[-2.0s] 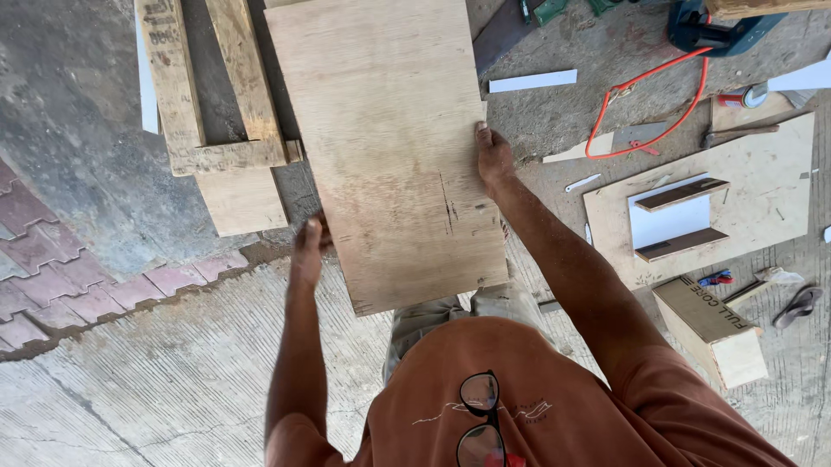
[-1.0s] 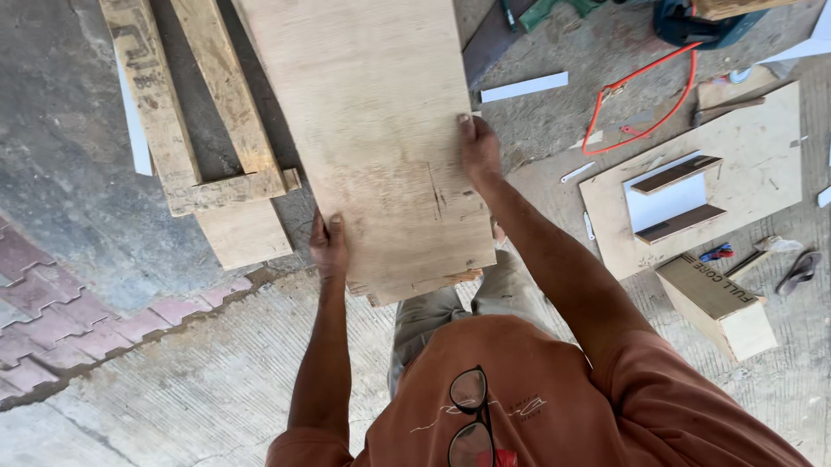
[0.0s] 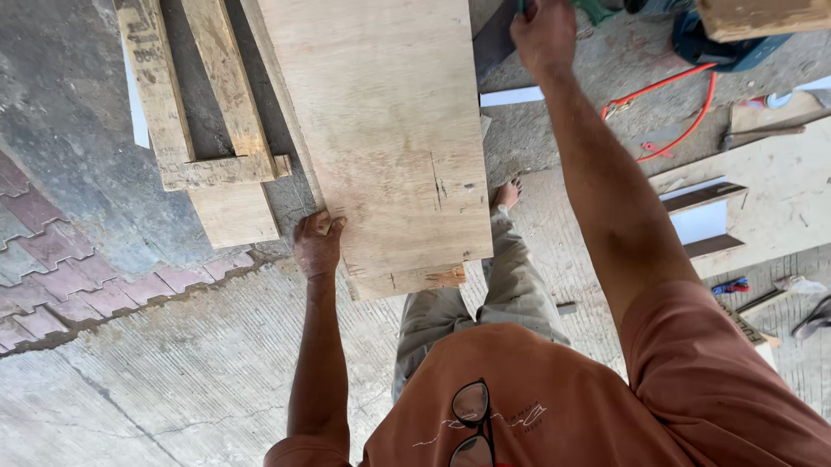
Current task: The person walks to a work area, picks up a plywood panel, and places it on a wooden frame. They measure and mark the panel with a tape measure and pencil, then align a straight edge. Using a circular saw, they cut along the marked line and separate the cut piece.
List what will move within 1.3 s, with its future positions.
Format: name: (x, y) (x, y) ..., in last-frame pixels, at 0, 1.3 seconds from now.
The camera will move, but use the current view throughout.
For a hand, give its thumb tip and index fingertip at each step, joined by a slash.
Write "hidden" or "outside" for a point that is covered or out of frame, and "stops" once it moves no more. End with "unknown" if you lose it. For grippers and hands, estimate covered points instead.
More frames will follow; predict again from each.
dark green pen: (522, 8) (382, 79)
left hand: (345, 208)/(325, 200) (384, 76)/(378, 52)
right hand: (512, 11)/outside outside

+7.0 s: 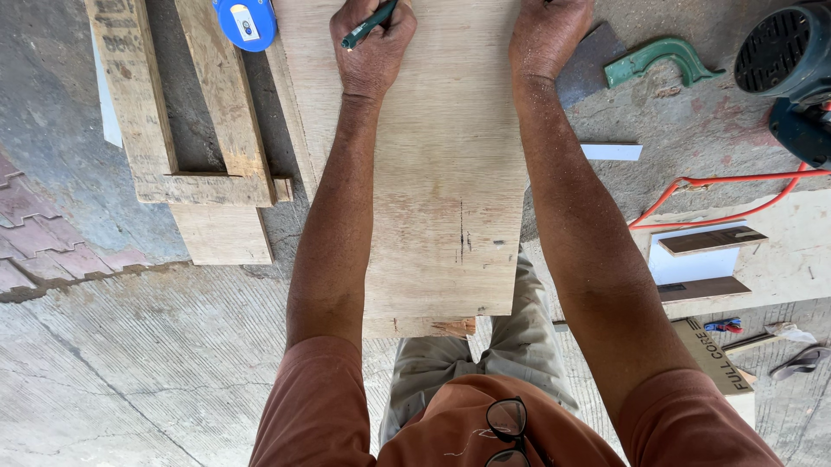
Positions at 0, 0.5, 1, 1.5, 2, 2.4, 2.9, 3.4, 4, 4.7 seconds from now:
dark green pen: (369, 25) (346, 130) (327, 215) (346, 275) (322, 259) (339, 282) (400, 271) (410, 280) stops
blue tape measure: (245, 21) (298, 147) (334, 234) (344, 292) (320, 263) (304, 273) (318, 265) stops

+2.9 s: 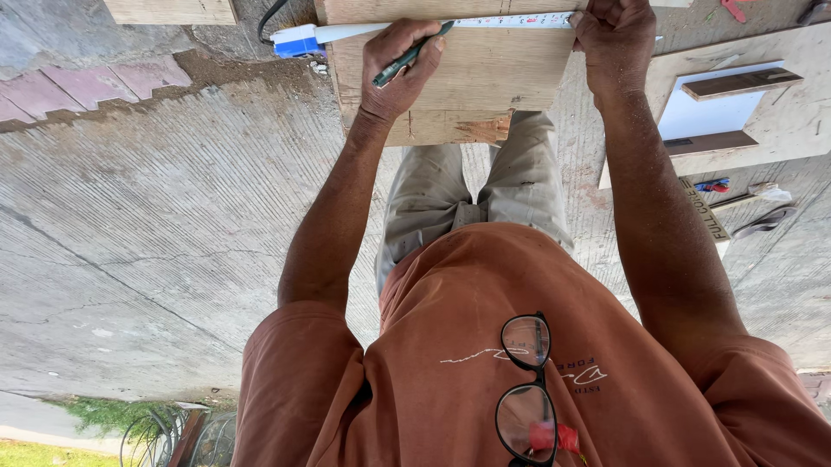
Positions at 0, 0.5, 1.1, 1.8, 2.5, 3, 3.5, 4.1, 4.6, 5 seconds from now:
plywood panel: (461, 39) (461, 39) (461, 39) (461, 39) outside outside outside outside outside outside
dark green pen: (412, 54) (426, 66) (424, 67) (417, 67) (324, 48) (332, 2) outside outside outside outside
blue tape measure: (297, 43) (296, 46) (296, 45) (291, 45) (319, 36) (365, 43) (388, 32) (378, 12) (393, 25) (412, 18)
left hand: (440, 42)/(435, 30) (445, 50)/(446, 39) (446, 51)/(445, 43) (440, 51)/(438, 42) (344, 0)/outside outside outside outside outside outside
right hand: (577, 11)/outside (578, 16)/outside (577, 17)/outside (572, 14)/outside outside outside outside outside outside outside

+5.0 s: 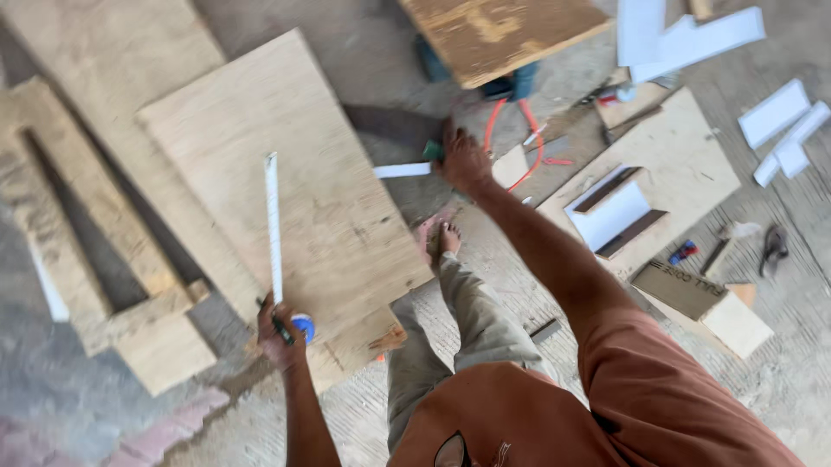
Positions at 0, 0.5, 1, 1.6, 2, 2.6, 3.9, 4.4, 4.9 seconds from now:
dark green pen: (277, 324) (273, 310) (372, 108) (381, 129) (355, 138) (361, 132) (409, 111) (409, 111) hidden
blue tape measure: (300, 328) (300, 321) (404, 131) (405, 84) (405, 84) (405, 84) (405, 84) (405, 84) hidden
hand saw with green handle: (392, 130) (472, 233) (611, 60) (581, 0) (581, 0) (581, 0) (581, 0) hidden hidden
long white-faced wooden straight edge: hidden hidden hidden hidden hidden outside hidden (574, 61) (299, 347)
left hand: (274, 292)/(267, 284) (278, 277)/(273, 272) (389, 83)/(368, 79) (406, 136)/(373, 106) (389, 156)/(368, 132) (390, 151)/(378, 125) (406, 258)/(383, 227) (406, 257)/(386, 234) (285, 386)/(277, 316)
right hand: (424, 159)/(444, 100) (508, 284)/(529, 237) (583, 127)/(635, 95) (590, 57)/(597, 37) unknown

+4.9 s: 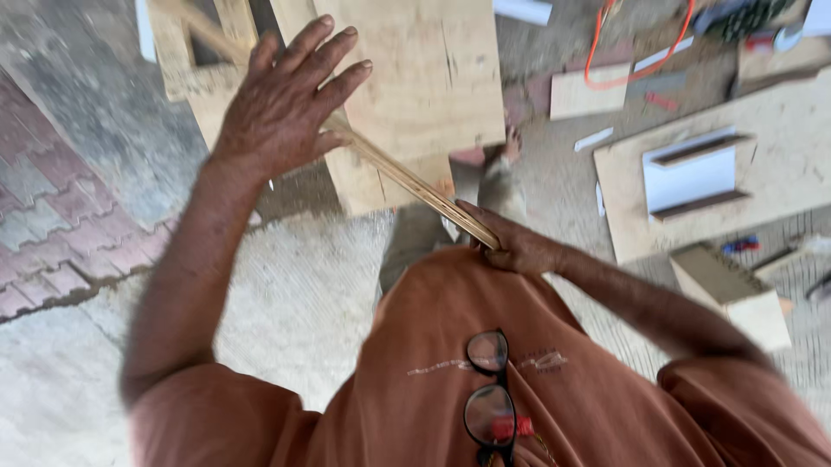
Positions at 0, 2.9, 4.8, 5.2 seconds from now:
long white-faced wooden straight edge: (357, 145) (387, 107) (368, 41) (368, 47)
right hand: (492, 256)/(461, 205) (404, 215)/(406, 184) (403, 204)/(403, 180) (402, 203)/(403, 181)

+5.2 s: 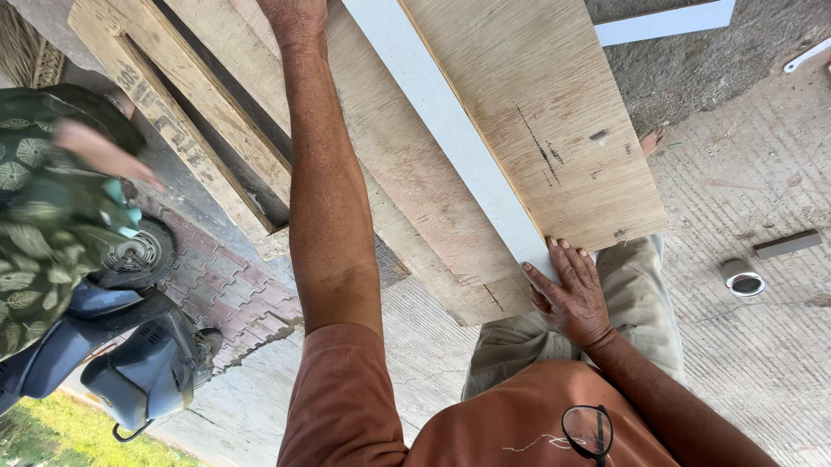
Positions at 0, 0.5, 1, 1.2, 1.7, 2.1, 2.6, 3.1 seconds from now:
plywood panel: (478, 117) (478, 117) (478, 117) (478, 117) (504, 145) (519, 160) (531, 172) (531, 172)
long white-faced wooden straight edge: (435, 110) (435, 111) (458, 136) (470, 148) (482, 165) (498, 172) stops
right hand: (532, 288)/(526, 265) (531, 287)/(525, 264) (537, 286)/(559, 237) (615, 158)/(664, 114) (590, 136)/(615, 81) (606, 138)/(630, 87) (528, 273)/(543, 225) (538, 269)/(541, 230)

